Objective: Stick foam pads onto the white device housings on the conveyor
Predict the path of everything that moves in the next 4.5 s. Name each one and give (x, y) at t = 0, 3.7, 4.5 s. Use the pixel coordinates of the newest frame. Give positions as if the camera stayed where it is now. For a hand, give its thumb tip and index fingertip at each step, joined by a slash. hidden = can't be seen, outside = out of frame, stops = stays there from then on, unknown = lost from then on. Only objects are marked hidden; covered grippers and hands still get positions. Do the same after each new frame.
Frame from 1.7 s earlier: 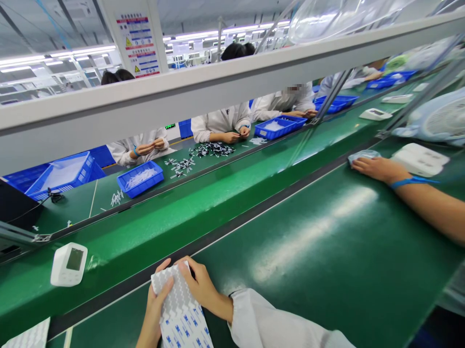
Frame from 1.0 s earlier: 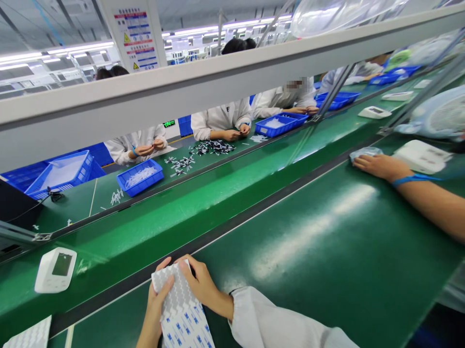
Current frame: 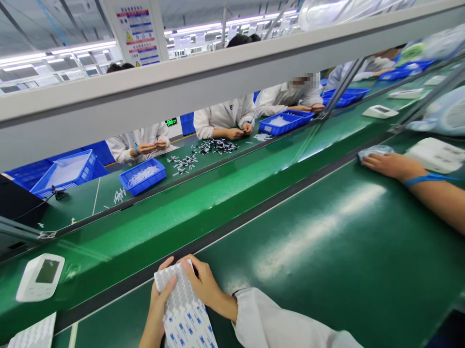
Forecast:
foam pad sheet with 3M backing: (183, 307) (180, 295) hidden
white device housing: (434, 159) (434, 159) (320, 233)
white device housing: (445, 151) (445, 151) (351, 222)
right hand: (184, 261)/(178, 268) (185, 258)/(177, 264) (322, 228)/(341, 217)

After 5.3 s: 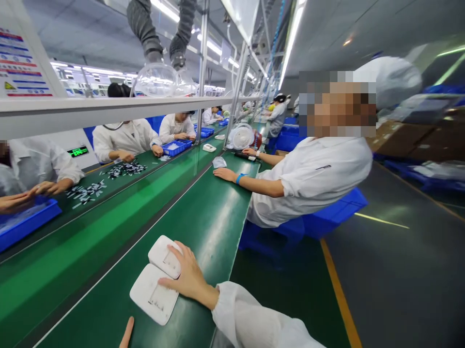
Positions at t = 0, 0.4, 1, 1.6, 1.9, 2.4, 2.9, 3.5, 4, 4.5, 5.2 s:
white device housing: (153, 293) outside outside outside stops
white device housing: (166, 256) (139, 307) (137, 323) (130, 323) stops
right hand: (159, 285)/(168, 247) (139, 341)/(146, 292) (144, 336)/(140, 292) outside outside outside outside (118, 335)/(120, 337) (117, 331)/(117, 334) (126, 330)/(127, 333) outside

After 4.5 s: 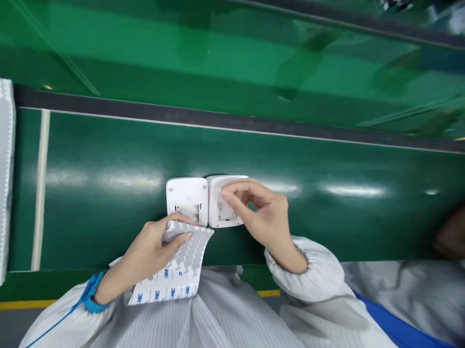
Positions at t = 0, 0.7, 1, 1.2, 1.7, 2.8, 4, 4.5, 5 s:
foam pad sheet with 3M backing: (177, 264) (179, 266) (179, 267) (174, 275) (174, 275) (172, 278) (175, 276) (168, 268) (184, 253)
white device housing: (187, 201) (187, 201) (187, 201) (187, 201) (187, 201) (187, 201) (187, 201) (184, 195) (244, 36)
left hand: (192, 232)/(195, 228) (188, 240)/(192, 232) (186, 240)/(188, 234) (184, 243)/(186, 237) (184, 244)/(185, 236) (182, 246)/(184, 241) (182, 248)/(186, 231) (176, 235)/(167, 196) (181, 219)/(190, 198)
right hand: (220, 196)/(220, 199) (206, 219)/(203, 218) (203, 229)/(199, 231) (249, 192)/(246, 195) (257, 182)/(257, 186) (185, 232)/(179, 231) (209, 227)/(204, 227) (194, 196)/(197, 173) (248, 45)/(252, 17)

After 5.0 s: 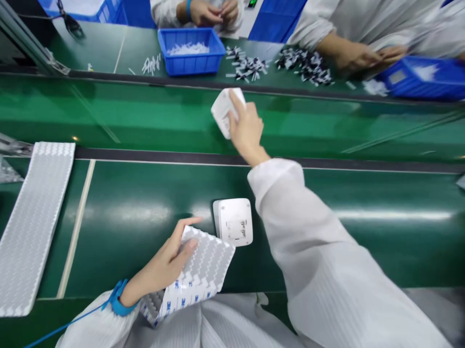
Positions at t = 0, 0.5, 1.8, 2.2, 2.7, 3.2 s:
foam pad sheet with 3M backing: (198, 271) (213, 275) (223, 289) (220, 287) (223, 285) (225, 288)
white device housing: (227, 112) (206, 139) stops
left hand: (193, 239)/(199, 221) (214, 249)/(213, 245) (224, 265)/(217, 270) (222, 262)/(214, 265) (224, 262)/(216, 266) (226, 264)/(230, 247)
right hand: (231, 116)/(231, 101) (222, 246)/(220, 245) (237, 253)/(235, 254) (237, 245)/(232, 244) (236, 254)/(236, 253) (255, 242)/(253, 242)

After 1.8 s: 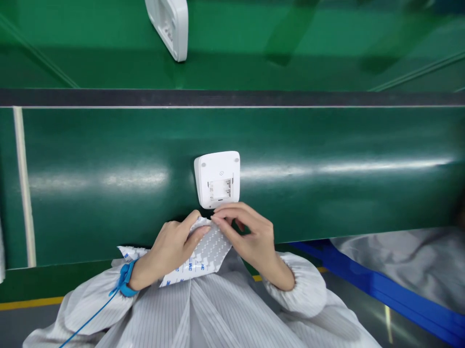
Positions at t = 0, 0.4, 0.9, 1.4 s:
left hand: (204, 227)/(196, 233) (202, 224)/(194, 228) (204, 224)/(195, 229) (206, 226)/(212, 209)
right hand: (217, 216)/(214, 217) (218, 208)/(213, 207) (216, 217)/(216, 216) (239, 202)/(237, 203)

